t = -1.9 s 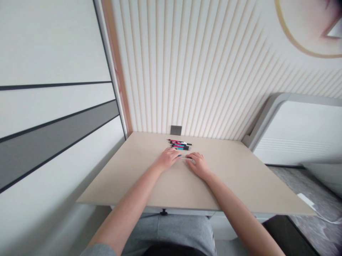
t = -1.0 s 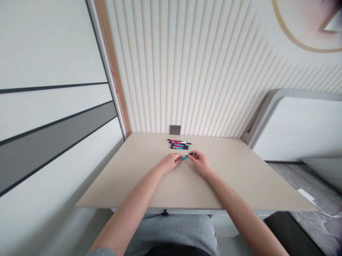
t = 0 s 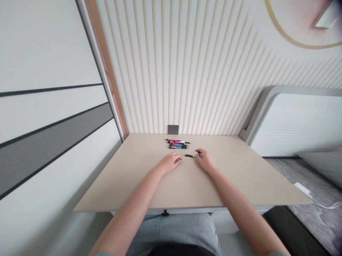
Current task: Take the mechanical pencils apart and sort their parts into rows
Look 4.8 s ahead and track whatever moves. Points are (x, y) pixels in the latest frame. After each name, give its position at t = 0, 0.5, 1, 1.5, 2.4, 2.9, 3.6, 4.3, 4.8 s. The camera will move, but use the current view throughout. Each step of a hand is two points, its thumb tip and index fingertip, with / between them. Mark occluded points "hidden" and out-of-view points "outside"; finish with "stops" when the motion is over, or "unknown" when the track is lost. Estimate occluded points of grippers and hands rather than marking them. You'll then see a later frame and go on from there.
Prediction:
teal pencil barrel with black end: (200, 154) (198, 157) (195, 156) (194, 154) hidden hidden hidden (194, 159) (194, 159)
black pencil grip: (189, 156) (189, 156) (186, 154) (177, 154) (180, 156) (180, 157) (181, 156) (172, 151) (162, 153)
small metal pencil tip: hidden hidden hidden (182, 155) (184, 157) hidden hidden (202, 152) (201, 154)
left hand: (180, 162)/(182, 162) (180, 162)/(182, 162) (180, 158)/(181, 150) (177, 155)/(179, 155) (180, 158)/(182, 157) (180, 158)/(182, 159) (179, 157)/(182, 158) (172, 151)/(174, 151) (163, 154)/(164, 153)
right hand: (198, 155)/(195, 151) (194, 157)/(193, 157) (191, 156)/(189, 156) (193, 153)/(190, 151) (185, 156)/(185, 162) (182, 158)/(181, 155) (185, 156)/(182, 157) (197, 149)/(195, 149) (200, 154)/(198, 155)

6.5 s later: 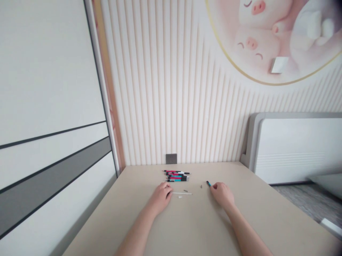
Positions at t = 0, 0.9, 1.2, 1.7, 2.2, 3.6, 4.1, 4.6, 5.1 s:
thin white lead tube: (182, 193) (183, 194) (182, 192) (163, 184) (166, 189) hidden (170, 194) hidden hidden
left hand: (171, 193)/(175, 193) (174, 194)/(175, 194) (174, 191)/(174, 194) (156, 189)/(156, 192) (164, 196)/(163, 199) (176, 194)/(178, 191) (169, 190)/(170, 188) (171, 193)/(170, 191) (168, 191)/(169, 193)
right hand: (214, 187)/(214, 190) (199, 186)/(197, 185) (196, 185)/(193, 186) (181, 195)/(181, 198) (185, 188)/(186, 191) (184, 189)/(184, 195) (203, 181)/(200, 181) (187, 181)/(185, 181) (185, 181)/(186, 177)

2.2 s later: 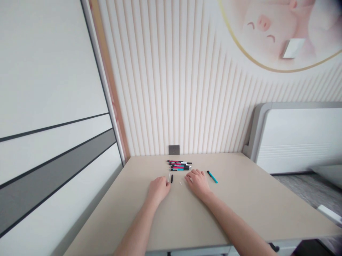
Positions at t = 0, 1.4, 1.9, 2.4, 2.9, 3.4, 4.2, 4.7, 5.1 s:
left hand: (167, 183)/(166, 186) (179, 182)/(180, 179) (172, 177)/(173, 176) (174, 181)/(173, 179) (171, 178)/(172, 180) (170, 175)/(171, 167) (174, 177)/(177, 175) stops
right hand: (187, 176)/(188, 179) (186, 177)/(186, 183) (205, 170)/(202, 170) (189, 170)/(187, 170) (187, 169)/(188, 166) (193, 176)/(190, 177) (191, 175)/(192, 184) (191, 175)/(190, 173) (192, 176)/(189, 174)

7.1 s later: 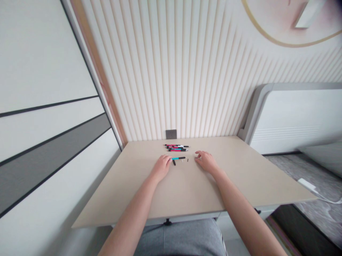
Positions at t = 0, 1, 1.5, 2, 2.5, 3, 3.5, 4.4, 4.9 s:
right hand: (197, 158)/(195, 154) (184, 160)/(183, 162) (182, 162)/(179, 160) (183, 162)/(183, 164) (186, 159)/(184, 166) (186, 160)/(185, 164) (185, 162)/(185, 171) (183, 161)/(180, 158) (185, 160)/(184, 160)

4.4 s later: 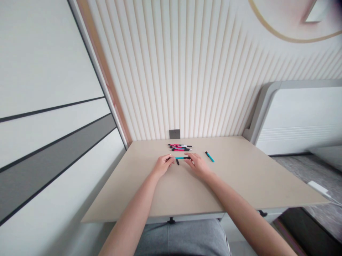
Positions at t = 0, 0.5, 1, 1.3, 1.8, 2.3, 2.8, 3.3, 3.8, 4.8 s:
teal and black mechanical pencil: (179, 158) (181, 159) (180, 159) (180, 159) (180, 160) (180, 159) (170, 152) (174, 156) (179, 163) (175, 157)
black grip with white lead tube: hidden hidden hidden hidden hidden hidden (187, 161) (186, 170) stops
left hand: (175, 158)/(175, 161) (175, 159)/(176, 158) (174, 158)/(175, 157) (174, 159)/(175, 157) (174, 159)/(176, 157) (175, 159)/(176, 157) (166, 151)/(165, 150) (170, 154)/(167, 151) (177, 159)/(178, 155) (172, 154)/(172, 151)
right hand: (186, 160)/(184, 157) (189, 159)/(187, 160) (189, 160)/(188, 159) (188, 161)/(187, 160) (188, 162)/(187, 162) (188, 161)/(186, 161) (190, 162)/(190, 165) (187, 171)/(187, 169) (182, 170)/(185, 172) (189, 162)/(187, 163)

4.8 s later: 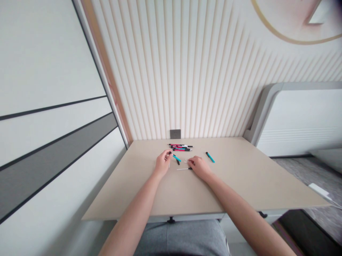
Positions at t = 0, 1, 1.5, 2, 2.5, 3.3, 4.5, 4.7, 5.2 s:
teal and black mechanical pencil: (176, 157) (176, 158) (176, 158) (176, 157) (177, 158) (178, 158) (210, 158) stops
black grip with white lead tube: (185, 169) (185, 169) (185, 169) (185, 169) (185, 169) hidden (192, 168) stops
left hand: (173, 154)/(173, 151) (173, 154)/(173, 152) (173, 155)/(173, 152) (172, 155)/(173, 152) (173, 155)/(172, 151) (179, 160)/(178, 158) (183, 168)/(187, 168) (183, 168)/(186, 169) (182, 168)/(185, 170)
right hand: (189, 162)/(188, 163) (184, 163)/(183, 162) (186, 162)/(186, 164) (187, 162)/(186, 163) (186, 162)/(186, 163) (182, 162)/(181, 161) (214, 155)/(214, 154) (215, 156)/(214, 156) (212, 157)/(211, 157)

